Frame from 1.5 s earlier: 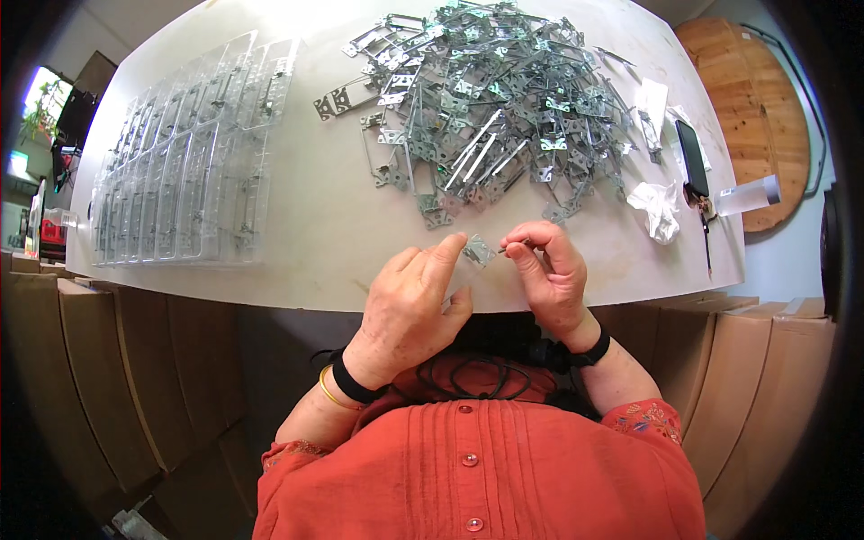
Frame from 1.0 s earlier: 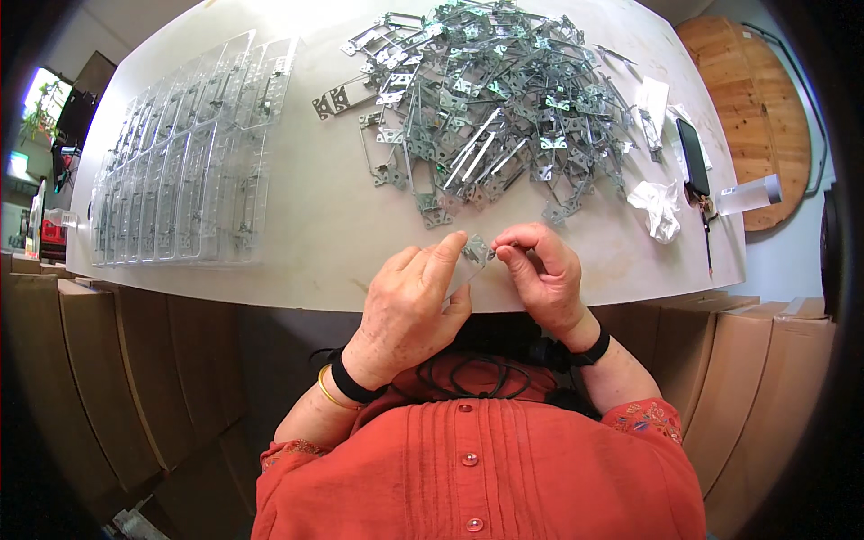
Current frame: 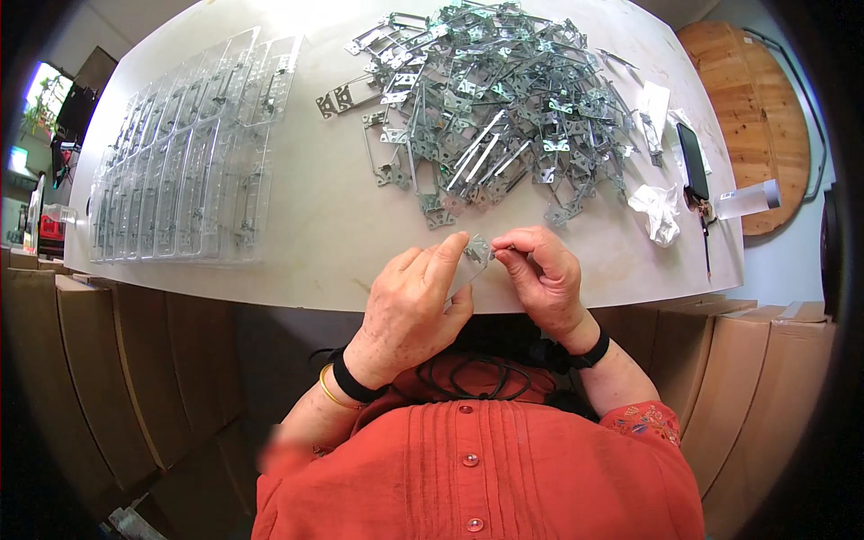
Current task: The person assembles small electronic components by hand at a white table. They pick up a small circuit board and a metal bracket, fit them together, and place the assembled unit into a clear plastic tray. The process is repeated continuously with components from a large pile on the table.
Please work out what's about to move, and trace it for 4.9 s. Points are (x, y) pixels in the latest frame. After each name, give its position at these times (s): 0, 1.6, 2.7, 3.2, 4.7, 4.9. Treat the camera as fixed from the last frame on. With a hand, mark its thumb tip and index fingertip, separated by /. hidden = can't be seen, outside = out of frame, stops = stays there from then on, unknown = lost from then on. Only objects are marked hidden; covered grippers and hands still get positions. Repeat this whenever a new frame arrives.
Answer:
metal frame bracket: (462, 267) (468, 265) (492, 261) (437, 266) (419, 258) (414, 263)
small thin metal pin tool: (502, 251) (502, 253) (525, 250) (519, 252) hidden hidden
left hand: (459, 287)/(466, 234) (461, 290)/(469, 241) (481, 278)/(478, 243) (450, 279)/(441, 231) (401, 273)/(399, 262) (401, 285)/(393, 281)
right hand: (497, 254)/(500, 241) (498, 258)/(510, 248) (537, 242)/(534, 238) (536, 234)/(536, 234) (534, 218)/(538, 225) (534, 217)/(538, 223)

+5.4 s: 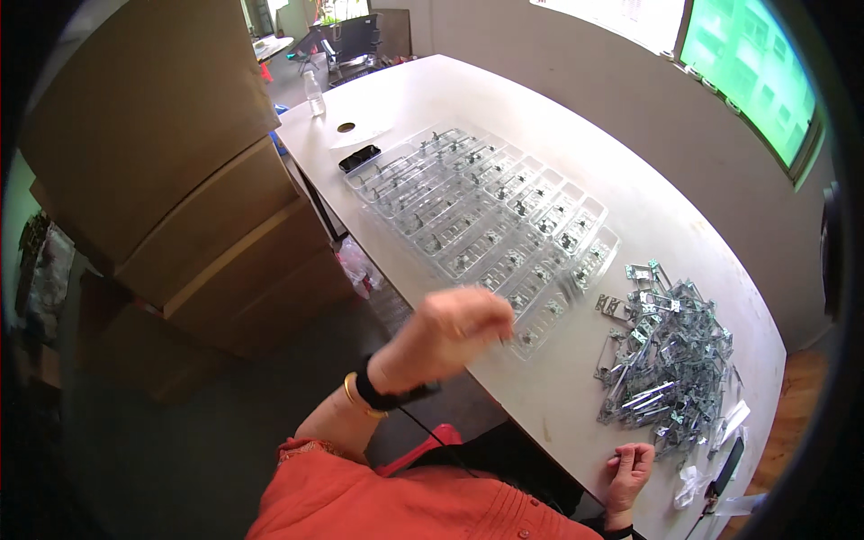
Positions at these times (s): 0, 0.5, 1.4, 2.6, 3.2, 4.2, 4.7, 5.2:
metal frame bracket: (537, 305) (442, 175) (424, 182) (423, 183) (423, 184) (428, 180) (443, 207) hidden
left hand: (503, 328)/(505, 322) (421, 184)/(420, 181) (407, 186)/(403, 187) (403, 188)/(403, 183) (393, 199)/(406, 196) (408, 184)/(414, 180) (664, 520)/(652, 503) outside

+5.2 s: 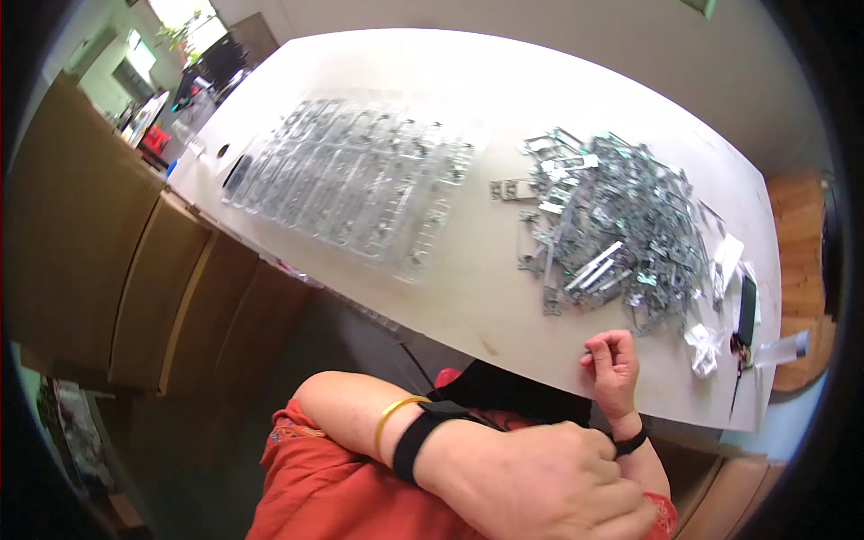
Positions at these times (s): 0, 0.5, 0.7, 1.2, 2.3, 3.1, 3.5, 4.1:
metal frame bracket: hidden hidden hidden hidden (541, 206) (588, 259) (560, 341) (558, 343)
small thin metal pin tool: (589, 351) (616, 372) (616, 372) (615, 374) (617, 366) (615, 370) (617, 367) (602, 359)
left hand: (600, 519)/(601, 501) (535, 225)/(520, 214) (548, 210)/(523, 190) (547, 197)/(532, 191) (546, 193)/(537, 202) (567, 266)/(563, 260) (535, 354)/(546, 331) (529, 353)/(547, 325)
right hand: (596, 342)/(597, 344) (624, 363)/(623, 363) (621, 367)/(621, 366) (621, 367)/(620, 366) (621, 362)/(621, 363) (620, 362)/(619, 364) (621, 361)/(621, 360) (607, 357)/(607, 353)

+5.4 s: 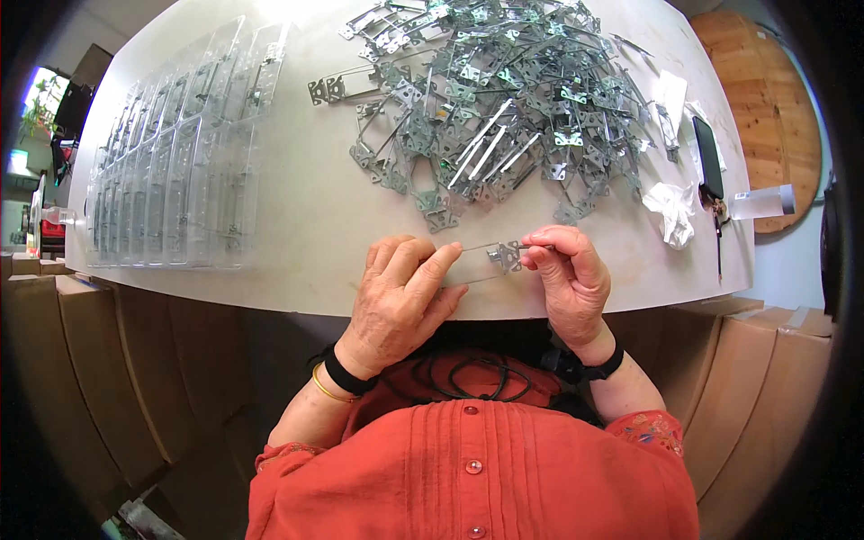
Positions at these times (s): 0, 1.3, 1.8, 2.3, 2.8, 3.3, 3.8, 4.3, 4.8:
left hand: (452, 289)/(458, 246) (456, 295)/(462, 249) (468, 292)/(466, 249) (475, 288)/(470, 246) (478, 288)/(471, 247) (478, 289)/(471, 245) (472, 290)/(467, 251) (457, 289)/(452, 246) (458, 290)/(452, 246)
right hand: (532, 253)/(535, 239) (527, 254)/(533, 241) (534, 252)/(540, 244) (540, 246)/(544, 240) (545, 240)/(547, 237) (543, 244)/(545, 238) (547, 245)/(543, 238) (535, 254)/(543, 243) (525, 255)/(534, 244)

